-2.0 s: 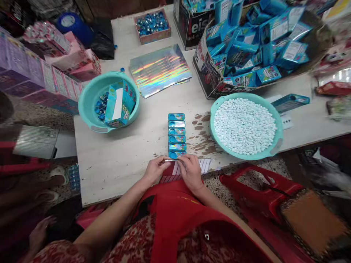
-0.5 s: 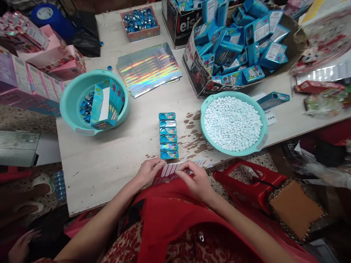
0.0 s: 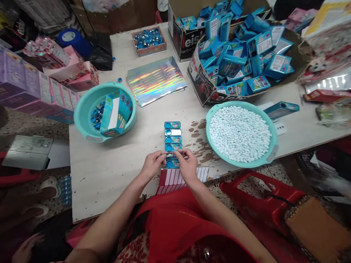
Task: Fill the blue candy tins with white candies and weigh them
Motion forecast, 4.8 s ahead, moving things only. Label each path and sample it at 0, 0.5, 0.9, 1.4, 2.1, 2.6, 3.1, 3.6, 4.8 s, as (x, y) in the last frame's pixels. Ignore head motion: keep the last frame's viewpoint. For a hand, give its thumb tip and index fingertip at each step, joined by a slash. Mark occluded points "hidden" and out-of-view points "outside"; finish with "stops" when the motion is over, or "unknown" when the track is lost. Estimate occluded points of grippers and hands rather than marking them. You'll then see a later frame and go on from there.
holographic sticker strip: (171, 153) (171, 145) (174, 147) (174, 146) hidden hidden hidden hidden hidden
holographic sticker strip: hidden hidden hidden hidden hidden (164, 173) (171, 162) (170, 141) (173, 139)
left hand: (167, 155)/(169, 157) (164, 147)/(164, 145) (167, 153)/(169, 148) (162, 151)/(167, 151) (163, 172)/(163, 175) (162, 169)/(161, 176) (170, 166)/(169, 166) (164, 139)/(161, 147) unknown
right hand: (176, 151)/(177, 153) (175, 145)/(177, 147) (175, 144)/(182, 145) (177, 146)/(182, 145) (167, 173)/(165, 169) (164, 178)/(165, 179) (174, 158)/(177, 160) (174, 137)/(175, 140) (179, 136)/(185, 132)

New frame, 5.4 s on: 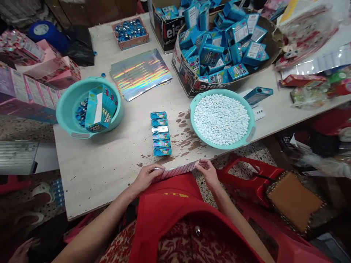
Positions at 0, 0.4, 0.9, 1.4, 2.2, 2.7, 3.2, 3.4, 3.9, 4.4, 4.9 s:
holographic sticker sheet: (178, 170) (173, 154) (178, 170) (235, 202) (244, 211) (234, 199) (240, 196) (237, 200) (231, 219) (194, 194) (165, 187)
left hand: (161, 170)/(164, 169) (146, 134)/(143, 130) (136, 145)/(128, 138) (188, 178)/(197, 177) (218, 210)/(211, 190) (215, 207)/(208, 188) (215, 199)/(213, 189) (211, 200)/(211, 195) (202, 205)/(203, 207) (182, 189)/(183, 191) (149, 182)/(148, 183)
right hand: (196, 164)/(200, 160) (197, 176)/(196, 172) (216, 185)/(212, 177) (276, 235)/(267, 225) (270, 237)/(268, 214) (260, 219)/(253, 203) (264, 221)/(260, 206) (263, 223)/(259, 209) (257, 216)/(253, 208) (201, 187)/(201, 186) (186, 175)/(184, 174)

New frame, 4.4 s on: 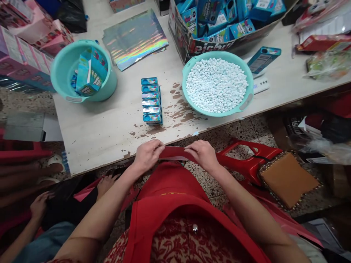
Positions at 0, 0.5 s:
holographic sticker sheet: (175, 153) (151, 150)
left hand: (163, 147)/(164, 150) (134, 142)/(135, 145)
right hand: (184, 150)/(185, 150) (173, 142)/(172, 142)

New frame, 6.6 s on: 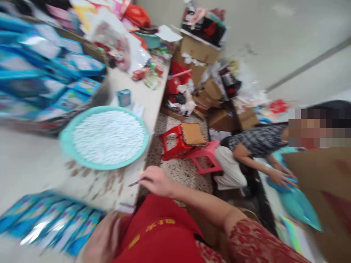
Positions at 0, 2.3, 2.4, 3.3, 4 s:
holographic sticker sheet: (125, 209) (125, 209) (125, 209) (118, 241) (101, 262)
holographic sticker strip: (137, 182) (26, 229) (22, 229) hidden hidden
left hand: (117, 224)/(119, 215) outside/(18, 230) unknown
right hand: (137, 182)/(138, 183) (25, 221)/(37, 209) (48, 211)/(54, 202) (126, 221)/(116, 229) (105, 235)/(110, 234)

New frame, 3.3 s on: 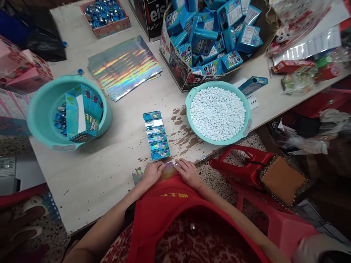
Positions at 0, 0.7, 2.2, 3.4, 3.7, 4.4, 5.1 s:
holographic sticker sheet: (162, 172) (159, 173) (154, 170) (155, 173) (156, 173) (125, 165) (125, 165)
holographic sticker strip: hidden (182, 167) (160, 154) (160, 154) (160, 154) (160, 154) hidden
holographic sticker strip: hidden hidden hidden hidden (179, 172) (147, 115) (152, 117)
left hand: (163, 164)/(165, 168) (166, 173)/(167, 161) (158, 162)/(157, 155) (163, 164)/(163, 169) (161, 165)/(162, 164) (139, 116)/(141, 114) (145, 115)/(142, 114)
right hand: (179, 170)/(172, 167) (187, 168)/(189, 171) (170, 149)/(171, 145) (171, 168)/(170, 169) (179, 169)/(179, 172) (154, 113)/(154, 116) (155, 114)/(154, 110)

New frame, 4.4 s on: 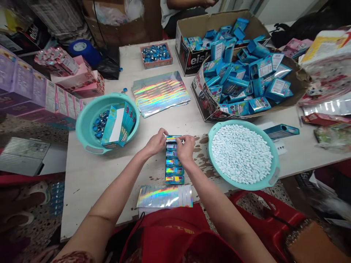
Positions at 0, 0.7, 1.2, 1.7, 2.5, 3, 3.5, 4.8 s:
row of blue candy tins: (174, 160) (175, 161) (133, 173) (91, 174) (91, 174) hidden hidden hidden
holographic sticker sheet: (165, 197) (165, 197) (165, 197) (165, 197) (183, 186) (174, 102) (159, 83) (176, 83)
left hand: (166, 138)/(168, 135) (170, 137)/(166, 134) (132, 160)/(134, 159) (115, 175)/(115, 169) (133, 163)/(123, 157) (160, 116)/(152, 110) (157, 97)/(145, 92) (255, 141)/(252, 142)

